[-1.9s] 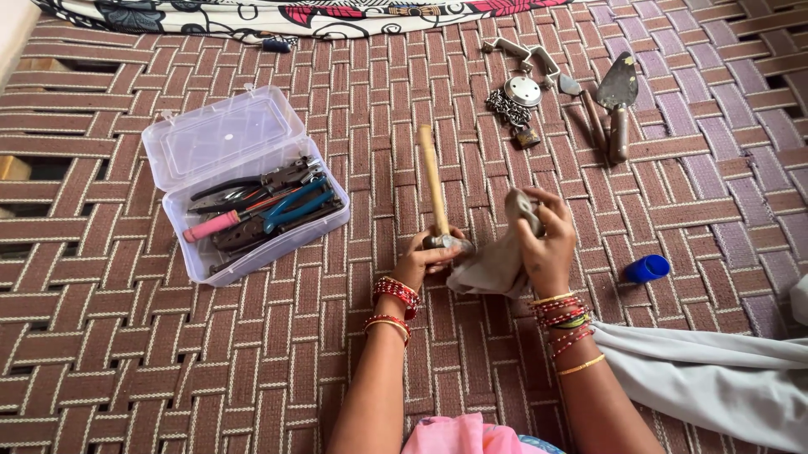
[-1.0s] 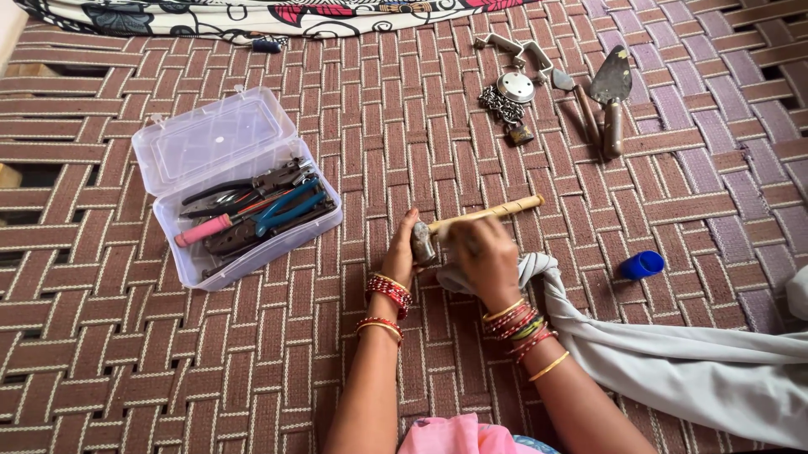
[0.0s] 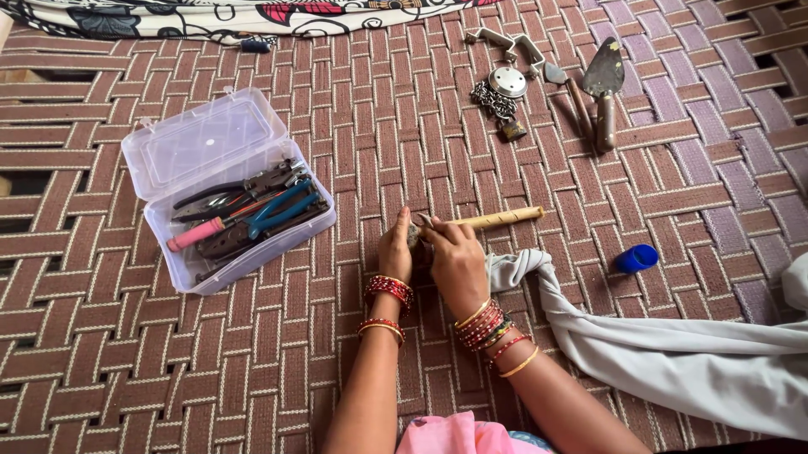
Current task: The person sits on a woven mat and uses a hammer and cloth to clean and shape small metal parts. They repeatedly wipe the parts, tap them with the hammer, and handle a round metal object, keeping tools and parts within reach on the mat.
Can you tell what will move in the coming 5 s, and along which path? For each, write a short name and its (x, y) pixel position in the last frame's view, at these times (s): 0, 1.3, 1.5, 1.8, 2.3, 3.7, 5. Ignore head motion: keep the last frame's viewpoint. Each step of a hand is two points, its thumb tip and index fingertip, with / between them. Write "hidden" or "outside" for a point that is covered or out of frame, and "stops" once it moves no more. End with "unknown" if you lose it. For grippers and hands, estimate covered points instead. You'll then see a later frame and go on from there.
long light grey cloth: (518, 265) (519, 269) (479, 262) (528, 262) (482, 255) (536, 257) (515, 259)
left hand: (398, 210)/(409, 220) (397, 212)/(414, 223) (397, 208)/(423, 233) (400, 211)/(410, 221) (403, 208)/(428, 234) (398, 215)/(427, 225) (393, 215)/(429, 207)
right hand: (439, 242)/(430, 231) (441, 252)/(423, 222) (512, 218)/(506, 214) (455, 234)/(452, 232) (512, 216)/(516, 209) (460, 226)/(463, 222) (420, 258)/(415, 256)

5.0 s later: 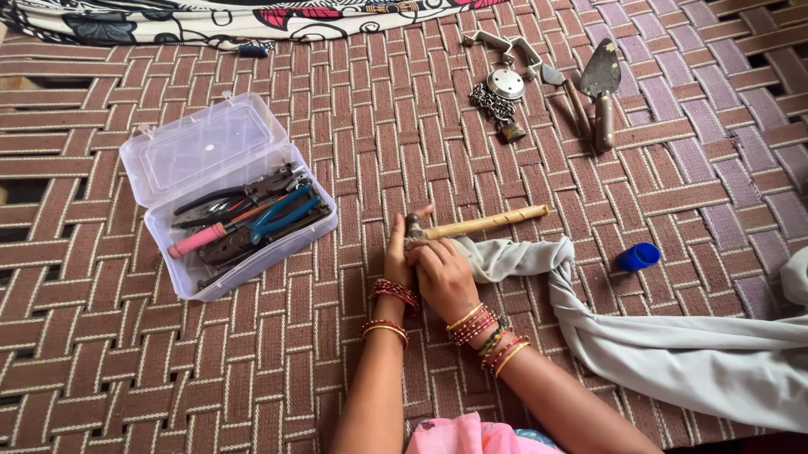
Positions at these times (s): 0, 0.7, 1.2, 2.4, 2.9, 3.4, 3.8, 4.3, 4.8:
hammer with wooden handle: (470, 226) (474, 237) (475, 241) (475, 228) (465, 233) (442, 177) (417, 188) (378, 235) (365, 304)
long light grey cloth: (518, 259) (517, 262) (519, 267) (517, 258) (513, 261) (476, 242) (468, 243) (461, 249) (477, 237)
left hand: (394, 216)/(430, 207) (402, 221)/(423, 203) (404, 223)/(424, 219) (388, 219)/(414, 215) (393, 218)/(413, 222) (390, 222)/(407, 193) (399, 227)/(388, 188) (346, 230)/(347, 207) (442, 253)/(426, 253)
right hand: (422, 258)/(417, 257) (415, 256)/(411, 253) (417, 264)/(418, 261) (403, 216)/(406, 214) (413, 266)/(416, 261) (512, 203)/(499, 200) (508, 201)/(488, 199) (481, 215)/(470, 225) (503, 205)/(482, 209)

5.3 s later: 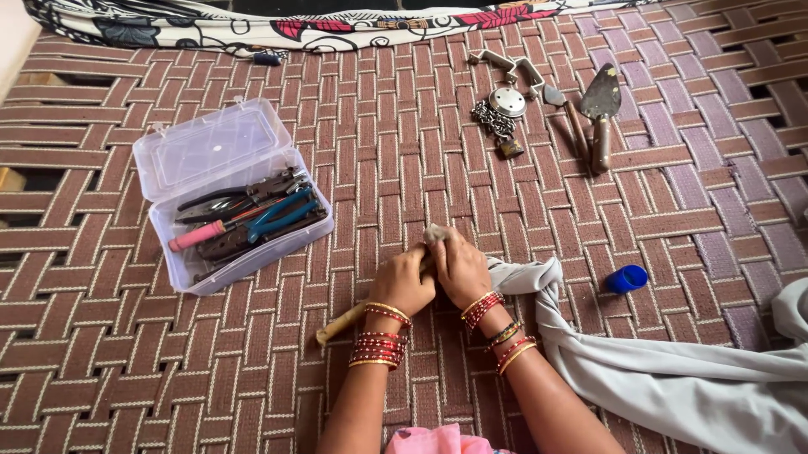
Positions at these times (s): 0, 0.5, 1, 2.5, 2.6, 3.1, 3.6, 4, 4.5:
hammer with wooden handle: (360, 309) (362, 303) (362, 294) (360, 292) (358, 292) (357, 288) stops
left hand: (422, 273)/(423, 262) (442, 267)/(436, 265) (457, 272)/(443, 259) (447, 266)/(436, 256) (444, 264)/(435, 253) (432, 260)/(425, 261) (434, 263)/(424, 253) (435, 259)/(422, 259) (431, 258)/(424, 251)
right hand: (436, 240)/(442, 232) (453, 236)/(454, 222) (460, 231)/(443, 238) (461, 237)/(447, 243) (458, 239)/(444, 240) (440, 242)/(451, 240) (462, 233)/(464, 220) (437, 237)/(443, 232) (446, 244)/(451, 241)

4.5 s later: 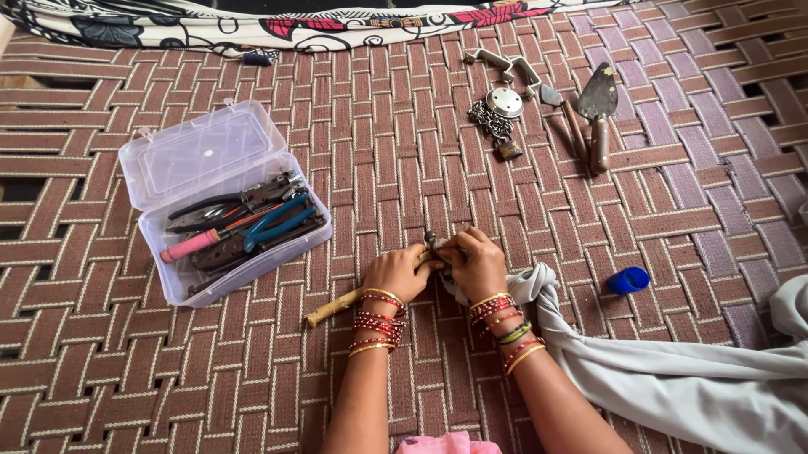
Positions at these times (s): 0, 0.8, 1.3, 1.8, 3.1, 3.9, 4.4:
left hand: (429, 264)/(422, 256) (435, 255)/(417, 252) (430, 250)/(415, 255) (424, 247)/(414, 250) stops
right hand: (445, 249)/(450, 246) (441, 256)/(450, 235) (441, 270)/(454, 259) (444, 268)/(451, 263) (430, 247)/(435, 236) (437, 252)/(443, 247) (427, 238)/(430, 231)

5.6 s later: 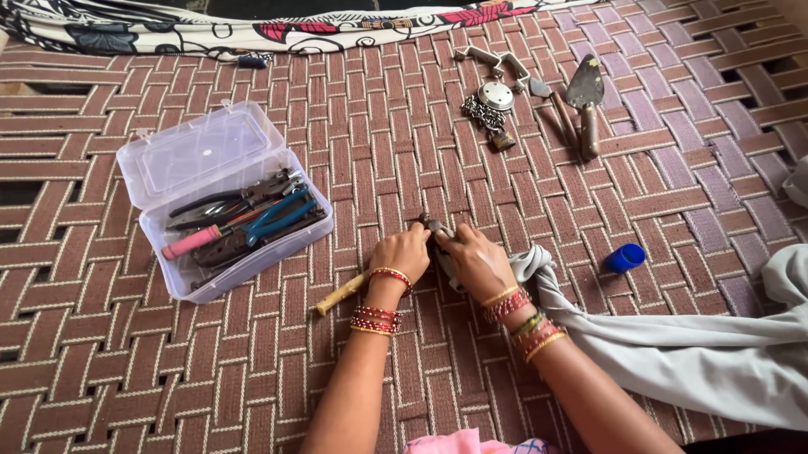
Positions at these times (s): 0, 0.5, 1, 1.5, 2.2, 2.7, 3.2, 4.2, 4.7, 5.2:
hammer with wooden handle: (361, 280) (363, 276) (364, 278) (363, 275) (379, 266) (381, 257) (373, 255) (373, 265) (368, 257) (376, 271)
long light grey cloth: (530, 262) (527, 259) (531, 260) (489, 267) (536, 258) (538, 256) (538, 255) (532, 260) (498, 300) (475, 295)
left hand: (424, 232)/(416, 243) (425, 231)/(416, 243) (425, 230)/(416, 245) (421, 228)/(416, 241) (449, 227)/(442, 223) (470, 237)/(458, 201) (448, 231)/(454, 192) (424, 244)/(445, 202) (437, 244)/(454, 201) (444, 237)/(441, 192)
right hand: (454, 253)/(439, 232) (445, 242)/(440, 228) (445, 227)/(446, 225) (471, 238)/(468, 236) (462, 217)/(456, 215) (479, 211)/(458, 225) (464, 233)/(453, 229) (448, 247)/(456, 246) (463, 239)/(462, 262) (473, 219)/(465, 232)

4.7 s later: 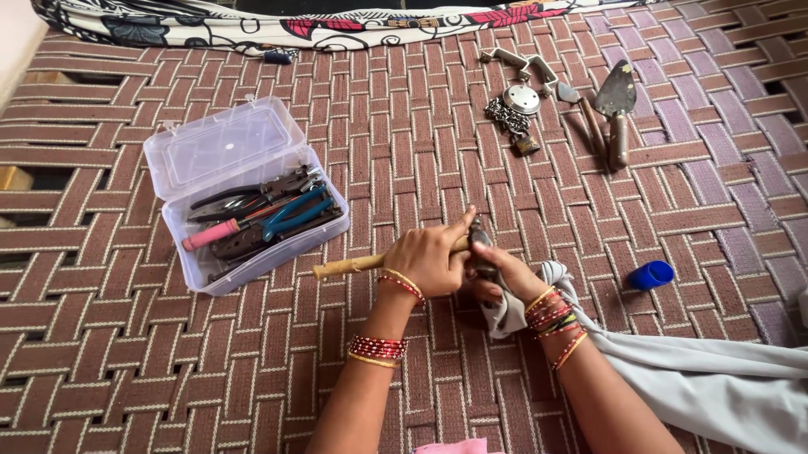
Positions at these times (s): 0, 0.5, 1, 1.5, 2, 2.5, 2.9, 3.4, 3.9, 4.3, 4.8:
hammer with wooden handle: (379, 261) (383, 277) (266, 236) (236, 223) (243, 215) (240, 219) (248, 235) (261, 224) (267, 216) stops
long light grey cloth: (510, 313) (487, 306) (493, 296) (495, 294) (493, 295) (492, 295) (492, 296) (491, 295) (494, 292) (545, 278) (538, 275)
left hand: (449, 251)/(469, 209) (457, 245)/(456, 199) (351, 190)/(338, 196) (314, 179)/(304, 185) (318, 183)/(307, 178) (306, 188)/(302, 180) (301, 182)/(291, 176) (292, 193)/(293, 176) (379, 183)/(380, 182) (515, 179)/(529, 176) (537, 125)/(518, 104)
right hand: (477, 247)/(475, 271) (489, 228)/(480, 240) (508, 219)/(490, 245) (500, 221)/(487, 245) (486, 223)/(482, 242) (485, 223)/(483, 245) (483, 224)/(482, 244) (483, 226)/(480, 242) (507, 219)/(490, 224) (468, 238)/(474, 233) (456, 244)/(463, 244)

